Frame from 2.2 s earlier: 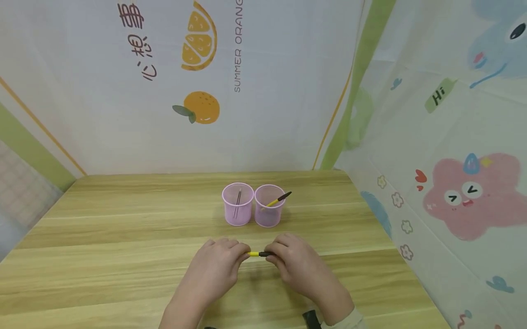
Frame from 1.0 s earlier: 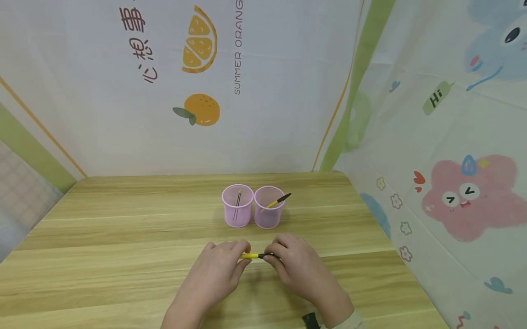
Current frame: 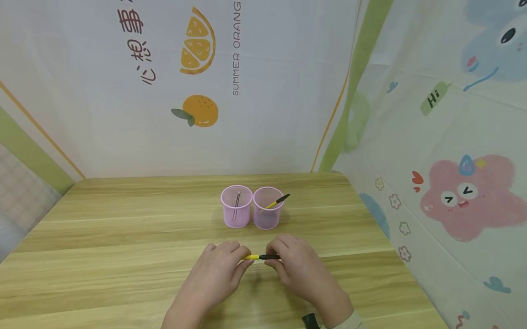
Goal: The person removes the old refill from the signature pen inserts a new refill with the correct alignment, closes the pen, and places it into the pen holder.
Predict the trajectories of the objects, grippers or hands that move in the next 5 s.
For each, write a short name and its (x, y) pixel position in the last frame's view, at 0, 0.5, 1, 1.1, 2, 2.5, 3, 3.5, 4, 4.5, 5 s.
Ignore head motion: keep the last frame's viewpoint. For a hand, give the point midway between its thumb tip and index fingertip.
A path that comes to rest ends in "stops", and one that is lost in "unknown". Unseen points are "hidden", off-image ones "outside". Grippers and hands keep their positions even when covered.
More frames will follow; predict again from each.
yellow pen barrel: (251, 257) (252, 257) (251, 258) (250, 258) (247, 258) (245, 255) (236, 251) (228, 250) (214, 250) (209, 249) (215, 255)
black pen grip and tip: (269, 257) (269, 257) (262, 259) (263, 259) (264, 260) (269, 256) (273, 250) (276, 249) (276, 249) stops
left hand: (246, 262) (246, 263) (245, 262) (245, 262) (243, 262) (241, 259) (235, 256) (228, 253) (214, 254) (207, 256) (209, 263)
right hand: (263, 260) (261, 260) (260, 259) (261, 259) (262, 264) (264, 261) (269, 255) (271, 253) (271, 254) stops

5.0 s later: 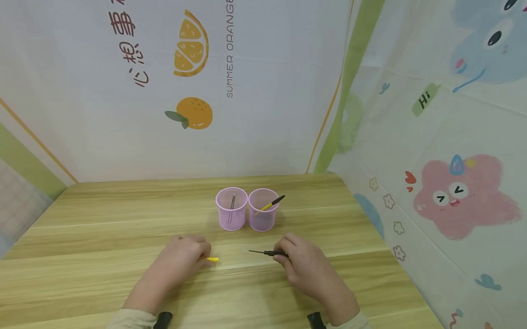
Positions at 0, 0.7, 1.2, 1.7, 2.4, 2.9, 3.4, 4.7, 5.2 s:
yellow pen barrel: (210, 259) (213, 265) (217, 264) (196, 270) stops
black pen grip and tip: (275, 253) (275, 255) (275, 256) (275, 261) (275, 262) (274, 264) (273, 266) (276, 261) (277, 262)
thin black pen refill: (259, 251) (258, 253) (258, 254) (257, 260) hidden hidden hidden (244, 254) (240, 216)
left hand: (204, 266) (206, 271) (210, 270) (253, 260) (258, 268) (253, 269) (246, 271) (231, 258) (233, 226)
right hand: (270, 258) (270, 259) (271, 260) (270, 265) (266, 267) (265, 269) (267, 270) (271, 265) (272, 266)

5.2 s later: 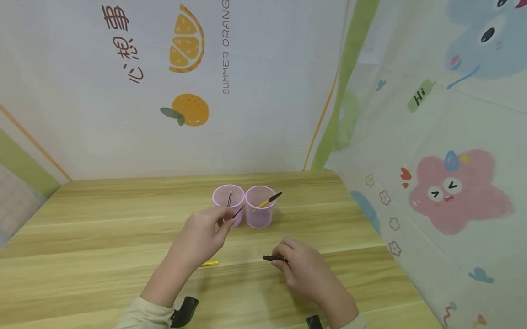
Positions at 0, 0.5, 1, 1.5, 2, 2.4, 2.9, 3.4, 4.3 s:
thin black pen refill: (237, 213) (242, 225) (252, 233) (254, 235) (254, 236) (254, 237) (246, 236) stops
left hand: (230, 223) (234, 231) (240, 236) (240, 238) (241, 237) (241, 236) (226, 200) (222, 193) (221, 200)

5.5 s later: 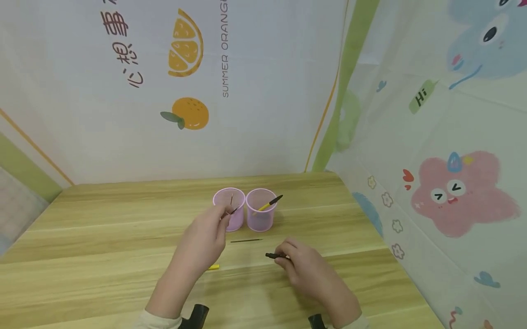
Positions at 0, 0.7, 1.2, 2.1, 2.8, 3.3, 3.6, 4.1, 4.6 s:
yellow pen barrel: (213, 267) (213, 267) (213, 267) (213, 267) (213, 267) (205, 267) (209, 271) (214, 255) (218, 251)
black pen grip and tip: (277, 256) (272, 250) (267, 255) (266, 258) (274, 256) stops
thin black pen refill: (234, 211) (243, 249) (249, 254) (250, 257) (249, 255) (250, 250) stops
left hand: (227, 217) (235, 251) (243, 256) (249, 261) (233, 256) (200, 269) (204, 275) (207, 262) (213, 256)

